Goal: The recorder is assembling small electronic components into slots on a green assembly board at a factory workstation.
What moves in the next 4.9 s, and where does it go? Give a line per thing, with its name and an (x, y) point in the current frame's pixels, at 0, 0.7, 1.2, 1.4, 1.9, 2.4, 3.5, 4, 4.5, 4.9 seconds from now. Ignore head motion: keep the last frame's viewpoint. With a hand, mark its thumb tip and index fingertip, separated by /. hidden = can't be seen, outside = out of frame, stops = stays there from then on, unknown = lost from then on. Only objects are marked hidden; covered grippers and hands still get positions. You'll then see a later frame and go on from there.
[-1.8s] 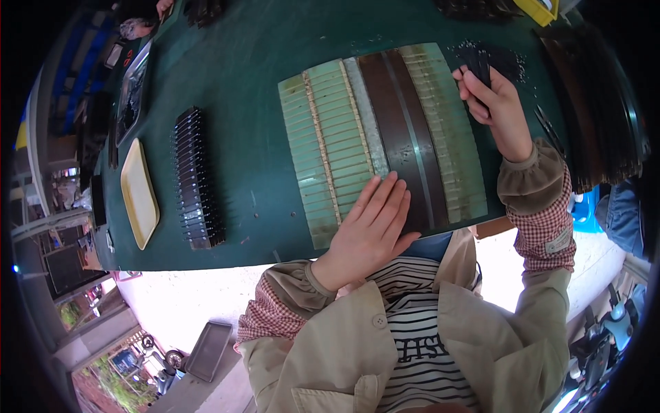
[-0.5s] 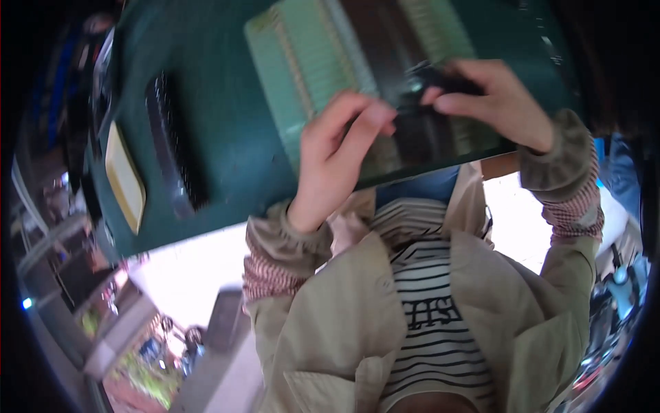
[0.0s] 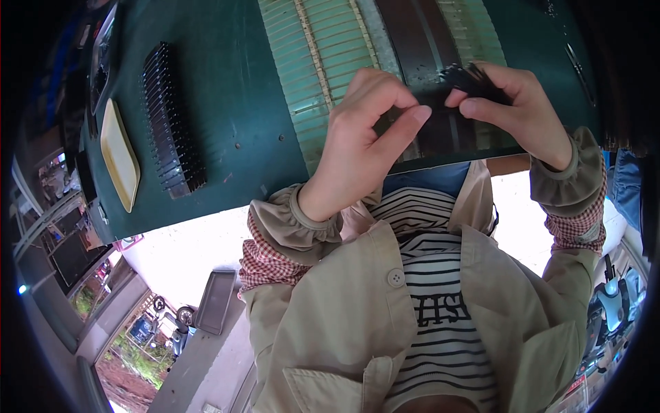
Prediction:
bundle of thin black wire components: (474, 84) (473, 114) (503, 86) (462, 117) (481, 101) (481, 104) (478, 101) (501, 86) (483, 94) (487, 90)
left hand: (413, 114)/(408, 110) (383, 160)/(389, 143) (398, 150)/(403, 124) (425, 132)/(417, 118) (386, 133)/(387, 124) (398, 133)/(394, 117) (385, 148)/(388, 132) (401, 145)/(401, 116) (373, 128)/(377, 120) (376, 138)/(380, 129)
right hand: (466, 107)/(458, 97) (466, 131)/(464, 118) (492, 109)/(487, 95) (466, 136)/(459, 131) (477, 117)/(475, 107) (471, 119)/(468, 104) (471, 117)/(470, 103) (485, 109)/(487, 102) (478, 111)/(470, 103) (483, 109)/(472, 97)

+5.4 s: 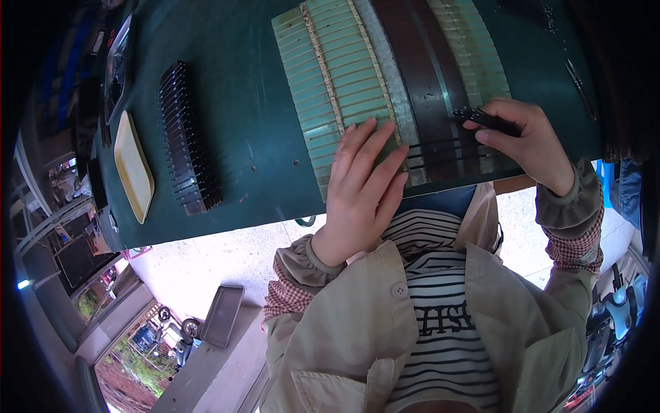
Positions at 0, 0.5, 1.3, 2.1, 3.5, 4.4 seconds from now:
bundle of thin black wire components: (488, 121) (488, 120) (478, 112) (487, 106) (472, 106) (478, 113)
left hand: (391, 170)/(398, 152) (403, 174)/(411, 146) (401, 151)/(402, 141) (393, 150)/(401, 129) (397, 142)/(395, 135) (394, 159)/(405, 135)
right hand: (482, 136)/(472, 125) (480, 134)/(473, 120) (469, 128)/(466, 119) (477, 125)/(473, 112) (465, 129)/(460, 122) (466, 125)/(465, 114)

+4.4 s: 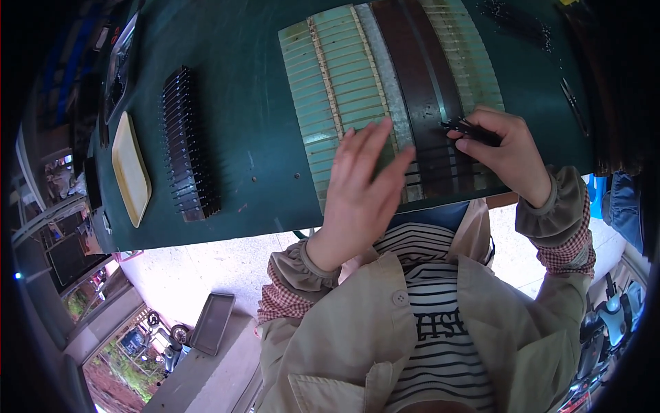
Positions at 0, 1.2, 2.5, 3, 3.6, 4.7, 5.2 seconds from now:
bundle of thin black wire components: (473, 131) (472, 122) (483, 122) (465, 106) (473, 104) (447, 104) (461, 94)
left hand: (392, 174)/(404, 151) (388, 155)/(393, 145) (415, 159)/(417, 134) (375, 150)/(379, 138) (390, 161)/(399, 132) (388, 147)/(389, 132) (407, 131)/(405, 111)
right hand: (462, 142)/(461, 132) (464, 137)/(465, 132) (478, 124)/(480, 114) (457, 121)/(453, 112) (471, 107)/(468, 99) (445, 114)/(444, 102) (462, 107)/(460, 99)

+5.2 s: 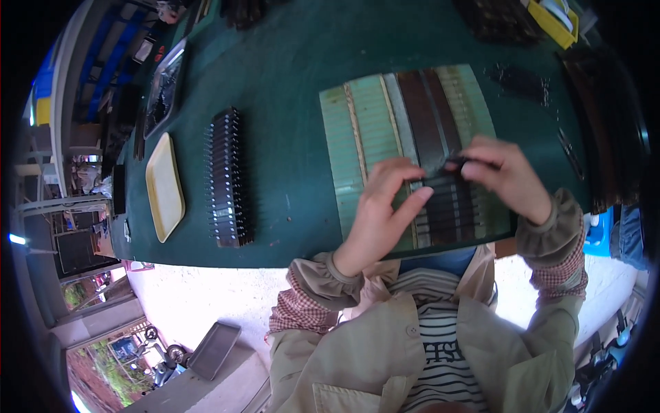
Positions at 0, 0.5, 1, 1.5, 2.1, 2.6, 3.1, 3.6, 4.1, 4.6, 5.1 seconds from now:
bundle of thin black wire components: (464, 162) (453, 183) (471, 157) (460, 164) (468, 152) (457, 155) (457, 160) (464, 144) (454, 148) (464, 136) (457, 138)
left hand: (420, 193)/(419, 176) (426, 196)/(423, 193) (392, 191)/(395, 183) (412, 203)/(417, 179) (400, 177)/(403, 171) (408, 192)/(414, 172) (423, 178)/(422, 166) (393, 176)/(398, 162) (406, 187)/(415, 162) (404, 165)/(407, 157) (396, 170)/(401, 155)
right hand: (465, 174)/(463, 166) (454, 194)/(454, 184) (463, 170)/(460, 162) (461, 171)/(465, 160) (460, 163)/(459, 156) (455, 163)/(452, 153) (457, 167)/(453, 161) (456, 155)/(454, 146) (458, 153)/(461, 143) (453, 150)/(451, 144) (450, 147)/(448, 139)

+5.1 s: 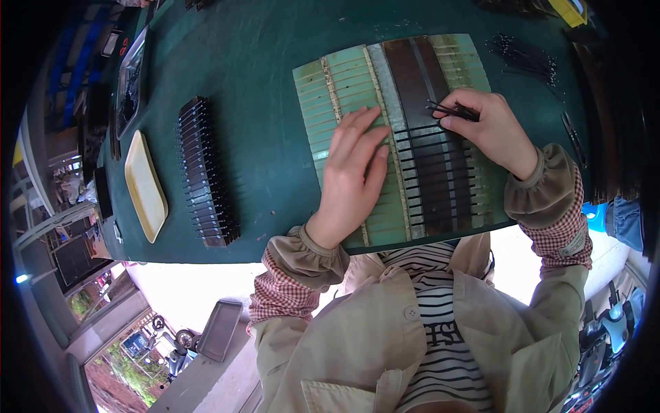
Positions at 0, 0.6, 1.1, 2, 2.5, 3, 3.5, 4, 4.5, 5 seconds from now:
bundle of thin black wire components: (455, 112) (447, 125) (454, 100) (447, 120) (457, 94) (439, 98) (434, 99) (449, 87) hidden hidden
left hand: (384, 149)/(389, 133) (399, 143)/(402, 132) (376, 137)/(380, 122) (404, 139)/(401, 121) (377, 131)/(378, 116) (390, 139)/(397, 112) (387, 112)/(389, 107) (369, 120)/(377, 100) (400, 119)/(416, 96) (464, 114)/(472, 124)
right hand: (446, 122)/(443, 112) (450, 132)/(440, 126) (448, 110)/(443, 100) (450, 117)/(444, 114) (450, 100)/(443, 90) (446, 99)/(445, 92) (444, 102)/(438, 99) (433, 94)/(430, 88) (537, 32)/(522, 26) (482, 60)/(455, 42)

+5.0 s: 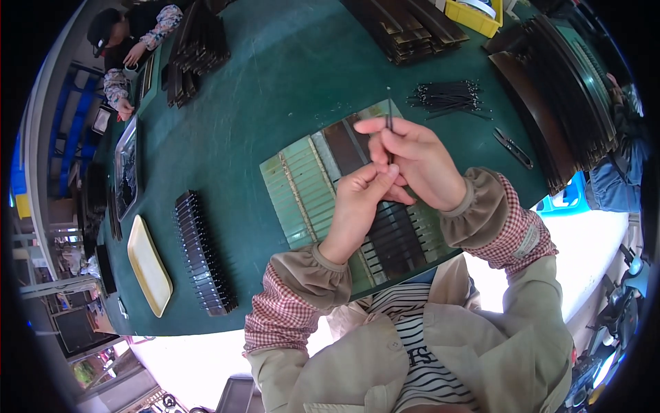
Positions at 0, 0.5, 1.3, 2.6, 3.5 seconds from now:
bundle of thin black wire components: (445, 97) (439, 95) (450, 87) (372, 143) (368, 144)
left hand: (391, 170)/(402, 176) (369, 192)/(376, 188) (360, 178)/(365, 175) (336, 182)/(336, 178) (339, 190)/(340, 172)
right hand: (390, 124)/(369, 116) (452, 104)/(452, 88) (465, 85)/(461, 76) (377, 158)/(372, 153) (375, 150)/(371, 138)

